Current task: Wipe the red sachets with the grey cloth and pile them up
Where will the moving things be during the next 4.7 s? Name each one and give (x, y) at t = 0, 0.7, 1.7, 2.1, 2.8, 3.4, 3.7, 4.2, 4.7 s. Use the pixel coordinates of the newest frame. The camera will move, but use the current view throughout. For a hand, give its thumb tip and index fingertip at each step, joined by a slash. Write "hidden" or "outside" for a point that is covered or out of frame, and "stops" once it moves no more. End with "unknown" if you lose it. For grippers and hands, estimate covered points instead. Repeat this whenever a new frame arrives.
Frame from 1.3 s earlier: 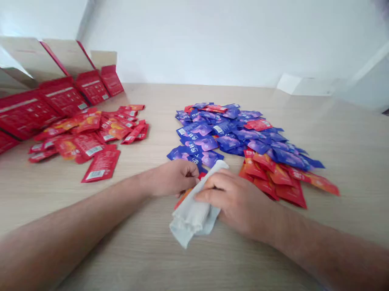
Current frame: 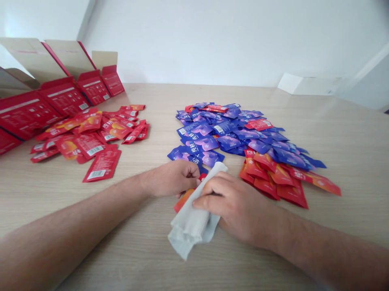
grey cloth: (193, 220) (196, 214) (198, 204) (197, 207) (197, 206) (189, 236) (195, 212) (192, 219) (194, 219)
red sachet: (186, 200) (185, 200) (189, 203) (189, 203) (189, 202) (183, 201) (180, 174) (73, 116) hidden
left hand: (201, 185)/(196, 188) (201, 186)/(196, 189) (201, 186)/(195, 188) (201, 186)/(195, 189) (200, 185)/(196, 188) (200, 186)/(194, 189) (184, 159)/(178, 162) (60, 111)/(72, 111) (89, 114)/(87, 108)
right hand: (207, 206)/(196, 206) (209, 204)/(196, 202) (211, 198)/(197, 196) (211, 201)/(197, 198) (212, 199)/(197, 196) (200, 220)/(190, 218) (212, 200)/(192, 198) (209, 207)/(188, 210) (210, 207)/(188, 210)

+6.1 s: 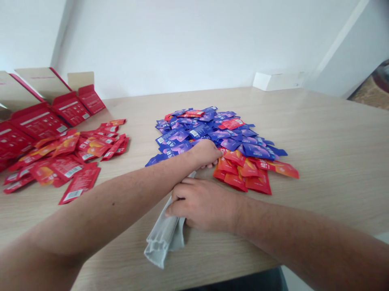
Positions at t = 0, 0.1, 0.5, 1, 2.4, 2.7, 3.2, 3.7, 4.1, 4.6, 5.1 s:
grey cloth: (167, 229) (166, 229) (165, 230) (164, 236) (166, 201) (166, 202) (162, 209) (164, 204) (159, 212) (154, 233) (158, 217)
red sachet: (227, 164) (227, 164) (223, 164) (175, 166) (160, 202) (162, 202) (162, 197) (163, 198) (158, 197) (160, 197) (162, 192)
left hand: (223, 157)/(217, 163) (223, 156)/(217, 162) (220, 156)/(213, 160) (173, 159)/(166, 162) (167, 188)/(162, 192) (169, 187)/(163, 193) (168, 187)/(165, 192) (168, 185)/(165, 189) (169, 183)/(165, 188) (169, 182)/(166, 186) (171, 180)/(167, 186)
right hand: (179, 217)/(169, 216) (179, 217)/(168, 216) (179, 217)/(168, 216) (174, 222)/(166, 223) (177, 192)/(165, 192) (180, 192)/(164, 191) (174, 199)/(163, 200) (178, 198)/(161, 198) (171, 206)/(158, 206) (165, 218)/(156, 217) (176, 200)/(160, 202)

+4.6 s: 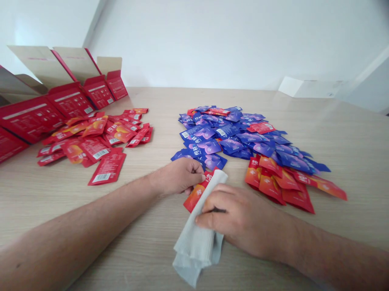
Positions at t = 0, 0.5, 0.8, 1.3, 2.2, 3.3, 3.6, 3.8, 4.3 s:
grey cloth: (199, 234) (201, 217) (200, 221) (203, 209) (207, 197) (207, 198) (205, 202) (203, 216) (203, 207)
red sachet: (197, 195) (199, 190) (197, 192) (201, 186) (203, 194) (203, 195) (204, 184) (199, 191) (200, 187)
right hand: (210, 220)/(199, 217) (218, 201)/(202, 201) (217, 204)/(202, 204) (219, 200)/(204, 198) (224, 194)/(207, 192) (224, 194)/(207, 192) (223, 196)/(206, 194) (221, 202)/(205, 201) (221, 198)/(206, 196)

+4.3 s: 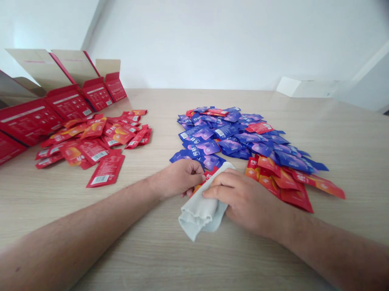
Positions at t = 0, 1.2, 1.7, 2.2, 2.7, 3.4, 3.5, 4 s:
grey cloth: (202, 208) (205, 199) (202, 210) (201, 226) (202, 209) (200, 216) (205, 198) (203, 206)
red sachet: (199, 188) (201, 195) (197, 190) (198, 194) (197, 191) (196, 192) (201, 196) (198, 193)
right hand: (220, 199)/(205, 197) (222, 196)/(205, 194) (219, 203)/(204, 202) (216, 211)/(203, 212) (218, 203)/(205, 202) (218, 202)/(203, 202) (221, 195)/(205, 193) (221, 198)/(203, 194)

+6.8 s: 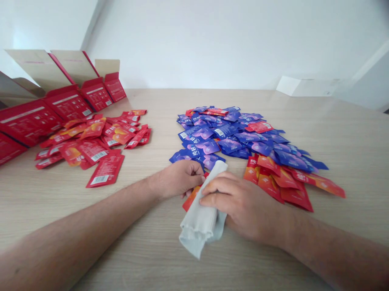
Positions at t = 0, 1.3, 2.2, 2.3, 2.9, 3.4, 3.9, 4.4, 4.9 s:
grey cloth: (201, 217) (202, 205) (203, 203) (199, 218) (201, 206) (201, 205) (209, 211) (206, 234) (201, 206)
red sachet: (193, 196) (195, 191) (199, 194) (193, 195) (197, 188) (197, 188) (196, 196) (196, 196) (197, 187)
right hand: (216, 205)/(201, 204) (219, 198)/(202, 195) (218, 199)/(201, 195) (214, 207)/(199, 204) (215, 202)/(200, 198) (216, 202)/(200, 199) (219, 207)/(211, 208) (215, 222)/(211, 224) (217, 200)/(202, 196)

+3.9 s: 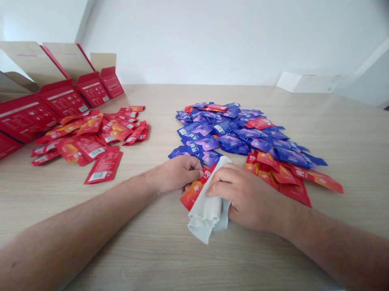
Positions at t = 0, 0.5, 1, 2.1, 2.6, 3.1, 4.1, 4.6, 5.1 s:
grey cloth: (208, 207) (205, 229) (199, 202) (199, 200) (199, 200) (204, 212) (201, 204) (193, 221) (197, 205)
red sachet: (195, 192) (195, 192) (196, 183) (205, 170) (206, 171) (193, 194) (192, 190) (193, 189) (208, 169)
right hand: (218, 203)/(210, 204) (214, 218)/(210, 219) (216, 195)/(201, 191) (213, 197)/(196, 192) (212, 197)/(195, 192) (217, 200)/(203, 198) (214, 198)/(201, 196) (207, 207)/(194, 204) (209, 201)/(195, 197)

